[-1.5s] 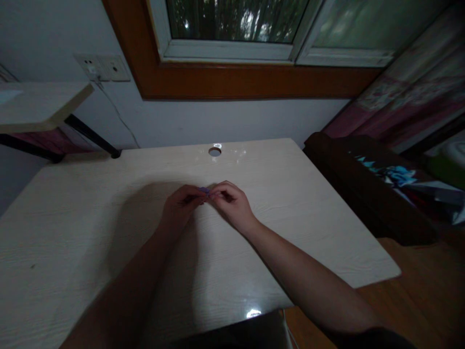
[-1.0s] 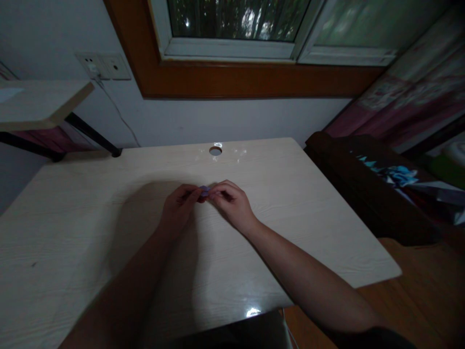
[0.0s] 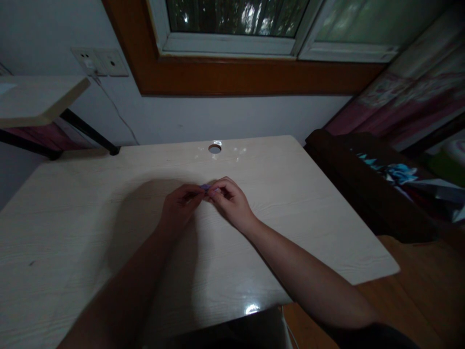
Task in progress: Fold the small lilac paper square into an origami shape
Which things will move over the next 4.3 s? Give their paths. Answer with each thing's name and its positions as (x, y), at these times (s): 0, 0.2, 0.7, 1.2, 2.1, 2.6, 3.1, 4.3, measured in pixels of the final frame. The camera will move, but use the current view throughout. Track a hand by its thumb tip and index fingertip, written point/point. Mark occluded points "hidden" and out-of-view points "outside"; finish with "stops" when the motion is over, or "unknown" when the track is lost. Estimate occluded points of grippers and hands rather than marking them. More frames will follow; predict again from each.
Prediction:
right hand: (210, 192)/(211, 193) (209, 193)/(213, 191) (209, 195)/(211, 193) (209, 194)/(212, 191) (210, 192)/(214, 181) stops

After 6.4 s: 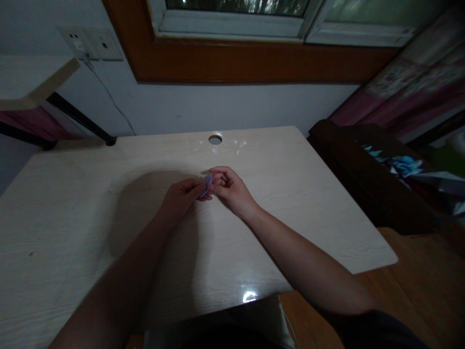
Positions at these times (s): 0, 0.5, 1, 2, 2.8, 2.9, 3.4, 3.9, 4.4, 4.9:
right hand: (209, 188)/(211, 173) (209, 184)/(211, 174) (210, 184)/(212, 174) (211, 183)/(212, 172) (211, 185)/(214, 171) (211, 185)/(214, 171) (212, 182)/(213, 172) (215, 180)/(219, 170) (211, 183)/(214, 173) (210, 184)/(213, 173)

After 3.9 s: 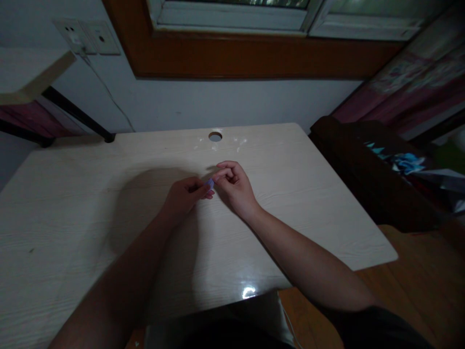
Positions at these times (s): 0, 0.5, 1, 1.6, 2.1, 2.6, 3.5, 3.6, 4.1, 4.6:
small folded lilac paper: (210, 183) (207, 181) (207, 182) (208, 182) (207, 181) (209, 180) (203, 184) (202, 184) (196, 179) (205, 180)
left hand: (214, 185)/(208, 192) (210, 183)/(209, 190) (208, 181)/(210, 187) (210, 183)/(212, 189) (209, 182)/(211, 189) (209, 183)/(210, 188) (201, 181)/(199, 185) (200, 180)/(198, 185) (191, 173)/(191, 176) (200, 178)/(198, 179)
right hand: (215, 177)/(219, 167) (211, 180)/(214, 170) (210, 181)/(213, 170) (210, 181)/(213, 171) (211, 178)/(212, 172) (209, 179)/(209, 183) (205, 186)/(206, 189) (205, 185)/(206, 189) (207, 185)/(205, 183) (206, 183)/(206, 183)

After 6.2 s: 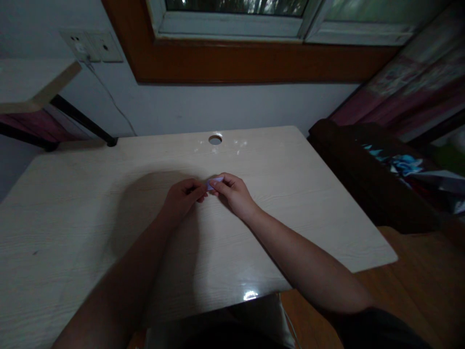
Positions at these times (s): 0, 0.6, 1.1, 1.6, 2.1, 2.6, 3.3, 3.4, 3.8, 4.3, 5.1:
left hand: (207, 188)/(205, 195) (206, 187)/(204, 195) (203, 183)/(203, 192) (207, 187)/(205, 192) (206, 187)/(204, 194) (205, 187)/(202, 192) (204, 186)/(201, 192) (203, 185)/(201, 192) (204, 185)/(202, 189) (202, 183)/(200, 184) (203, 185)/(204, 181)

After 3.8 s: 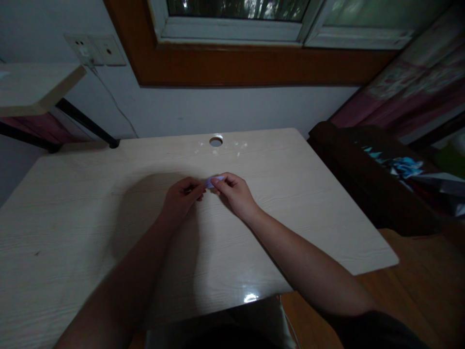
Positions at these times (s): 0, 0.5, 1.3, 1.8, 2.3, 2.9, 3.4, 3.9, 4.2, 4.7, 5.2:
small folded lilac paper: (211, 182) (208, 178) (211, 183) (209, 186) (205, 178) (210, 180) (208, 182) (204, 176) (208, 182) (209, 184) (205, 177)
left hand: (205, 187)/(203, 191) (203, 184)/(201, 186) (204, 187)/(205, 182) (205, 186)/(202, 182) (201, 182)/(197, 175) (205, 186)/(203, 181) (202, 185)/(200, 182) (202, 183)/(197, 178) (206, 190)/(203, 178) (210, 194)/(204, 184) (203, 185)/(198, 183)
right hand: (212, 180)/(212, 184) (211, 182)/(213, 178) (211, 186)/(212, 181) (211, 187)/(209, 186) (217, 178)/(217, 170) (216, 180)/(215, 174) (212, 184)/(214, 177) (213, 185)/(219, 169) (214, 182)/(220, 170) (215, 180)/(221, 174) (214, 183)/(213, 178)

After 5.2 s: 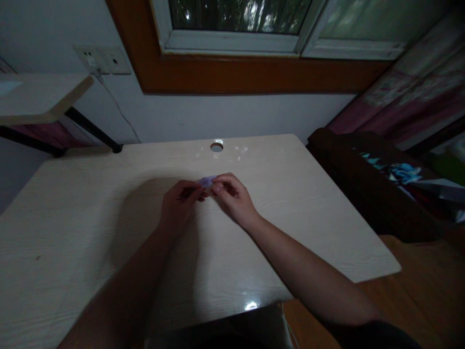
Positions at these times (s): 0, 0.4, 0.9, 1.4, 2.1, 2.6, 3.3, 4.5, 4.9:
left hand: (204, 190)/(200, 188) (206, 193)/(203, 191) (204, 190)/(199, 189) (203, 191)/(199, 189) (207, 197)/(205, 193) (205, 195)/(204, 192) (209, 196)/(207, 194) stops
right hand: (215, 188)/(214, 183) (212, 191)/(211, 188) (210, 193)/(208, 192) (210, 194)/(207, 193) (213, 191)/(210, 193) (212, 192)/(210, 190) (215, 188)/(213, 190) (215, 189)/(217, 177) (214, 189)/(219, 174)

